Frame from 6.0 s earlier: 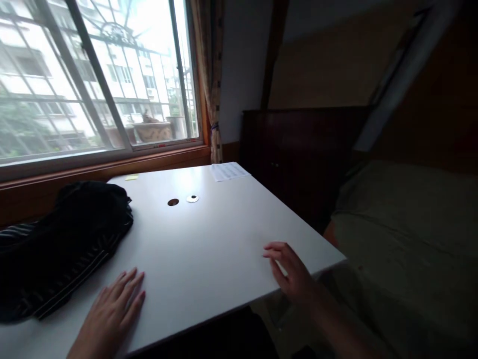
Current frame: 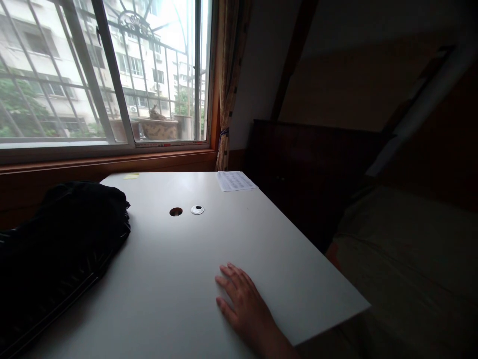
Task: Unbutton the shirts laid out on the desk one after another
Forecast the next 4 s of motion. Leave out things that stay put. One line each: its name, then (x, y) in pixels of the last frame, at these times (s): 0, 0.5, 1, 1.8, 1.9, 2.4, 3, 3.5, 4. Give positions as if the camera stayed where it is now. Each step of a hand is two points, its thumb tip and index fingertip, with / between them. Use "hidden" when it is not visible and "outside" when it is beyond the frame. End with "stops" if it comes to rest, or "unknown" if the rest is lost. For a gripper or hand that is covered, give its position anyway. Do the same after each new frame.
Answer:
right hand: (221, 300)/(216, 280) (217, 301)/(213, 276) (197, 282)/(195, 257) (199, 250)/(194, 243) (199, 251)/(194, 244) (199, 257)/(193, 249) (196, 256)/(193, 242) (197, 259)/(194, 245) (199, 259)/(195, 247)

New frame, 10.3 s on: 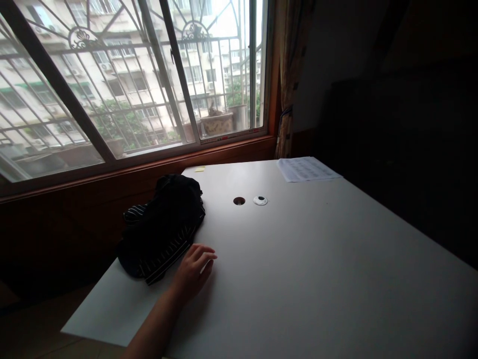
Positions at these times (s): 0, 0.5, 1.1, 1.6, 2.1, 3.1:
left hand: (212, 261)/(219, 259) (213, 263)/(218, 262) (215, 266)/(224, 252) (217, 269)/(224, 249) (217, 268)/(225, 249) (215, 267)/(224, 253)

